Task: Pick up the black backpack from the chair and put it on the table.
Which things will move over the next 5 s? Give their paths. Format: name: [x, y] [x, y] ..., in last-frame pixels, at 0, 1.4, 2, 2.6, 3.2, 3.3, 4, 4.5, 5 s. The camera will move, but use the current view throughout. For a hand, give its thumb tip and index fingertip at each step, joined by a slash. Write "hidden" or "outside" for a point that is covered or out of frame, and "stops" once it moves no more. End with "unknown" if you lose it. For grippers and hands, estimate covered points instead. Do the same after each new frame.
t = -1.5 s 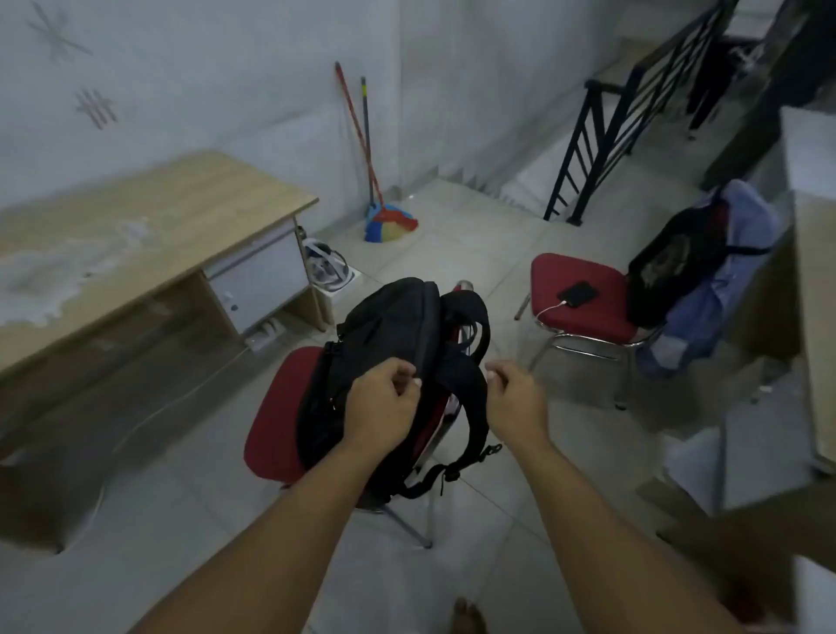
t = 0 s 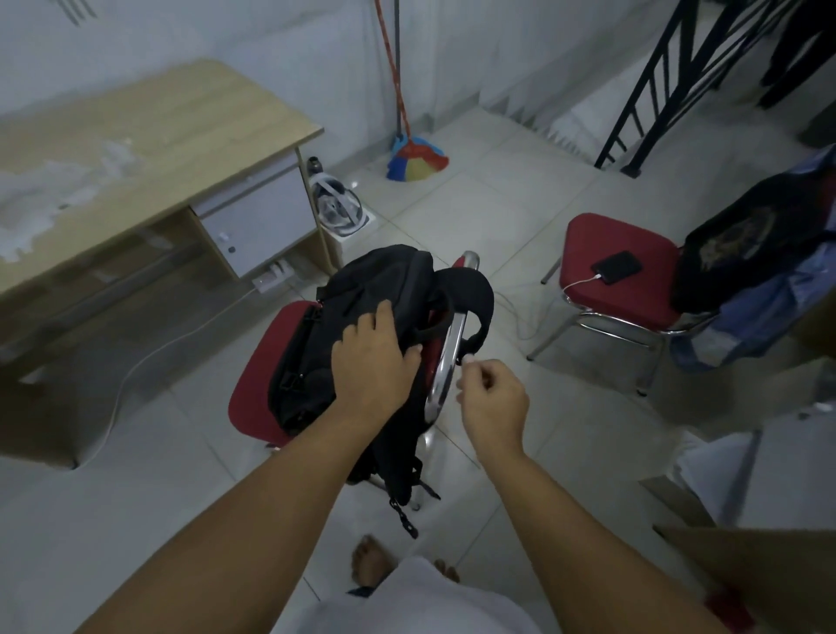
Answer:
black backpack: [353, 346] [358, 321] [350, 347] [308, 366] [62, 417] [6, 418] outside outside outside
left hand: [417, 345]/[382, 302] [390, 344]/[354, 340] [369, 350]/[339, 348] [257, 352]/[223, 345] outside outside outside outside outside
right hand: [470, 361]/[461, 379] [391, 256]/[375, 241] [381, 316]/[348, 304] [281, 295]/[267, 284] [49, 320]/[42, 300] outside outside outside outside

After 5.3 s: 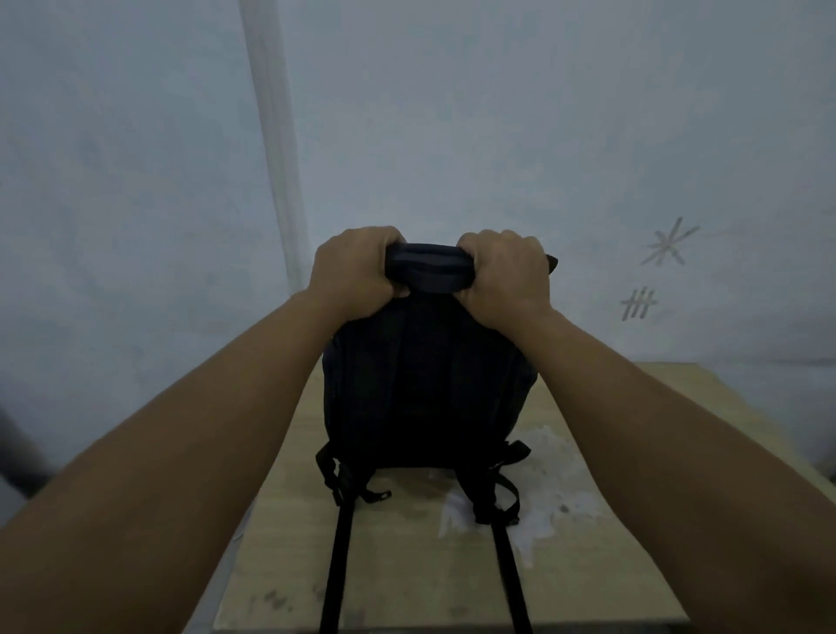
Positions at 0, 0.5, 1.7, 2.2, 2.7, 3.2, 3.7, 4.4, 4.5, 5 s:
black backpack: [425, 366] [423, 441] [420, 566] [420, 574] [411, 559] [391, 492] [373, 443] [373, 434] [372, 431] [372, 416]
left hand: [406, 288]/[405, 259] [392, 385]/[399, 355] outside [389, 623]/[352, 524] [375, 502]/[323, 489] [354, 428]/[320, 422] [335, 384]/[309, 383] [327, 390]/[306, 396] [331, 395]/[308, 393] [341, 453]/[321, 446]
right hand: [459, 272]/[470, 271] [483, 379]/[482, 373] outside [462, 553]/[530, 514] [452, 533]/[505, 483] [417, 451]/[466, 417] [390, 398]/[437, 376] [399, 406]/[440, 376] [402, 411]/[438, 378] [391, 463]/[423, 430]

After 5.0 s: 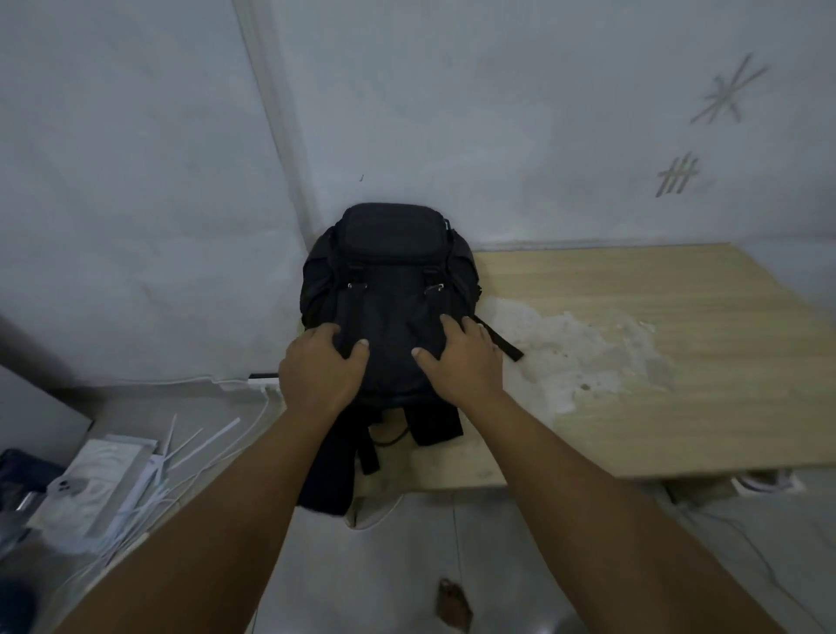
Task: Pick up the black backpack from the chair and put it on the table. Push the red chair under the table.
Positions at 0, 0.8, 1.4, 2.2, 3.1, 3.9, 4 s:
left hand: [363, 338]/[341, 334] [485, 627]/[473, 577] outside unknown
right hand: [415, 347]/[446, 314] outside outside unknown

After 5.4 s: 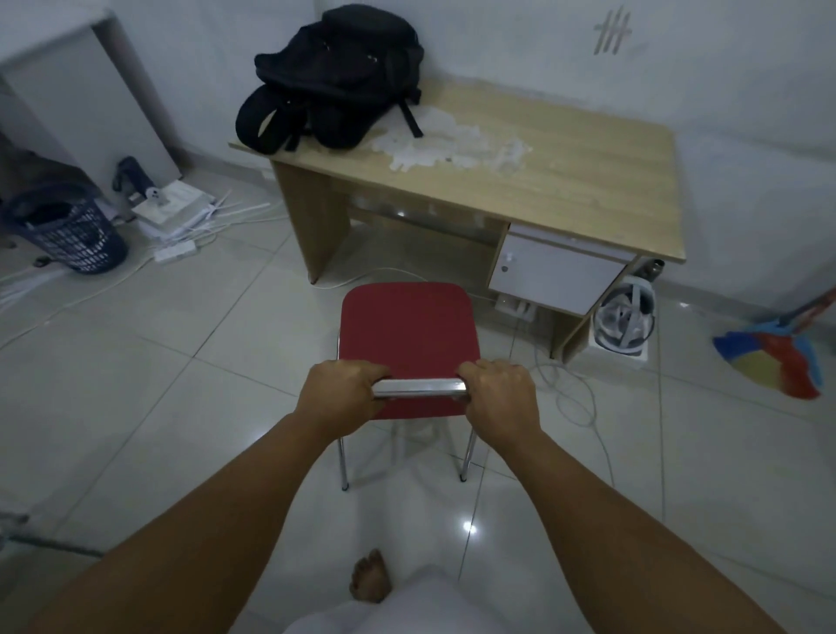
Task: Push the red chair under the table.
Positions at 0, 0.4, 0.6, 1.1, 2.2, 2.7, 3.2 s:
red chair with chrome frame: [409, 353] [387, 306] [383, 283] [379, 221] [361, 173] [372, 171] [374, 173]
left hand: [390, 397]/[386, 381] [367, 335]/[367, 321] [368, 313]/[364, 297] [357, 217]/[355, 240] [346, 144]/[347, 167] [361, 135]/[361, 155] [363, 136]/[366, 158]
right hand: [465, 396]/[468, 392] [430, 339]/[436, 337] [418, 313]/[426, 308] [388, 220]/[407, 247] [392, 162]/[395, 187] [405, 148]/[410, 174] [405, 148]/[409, 172]

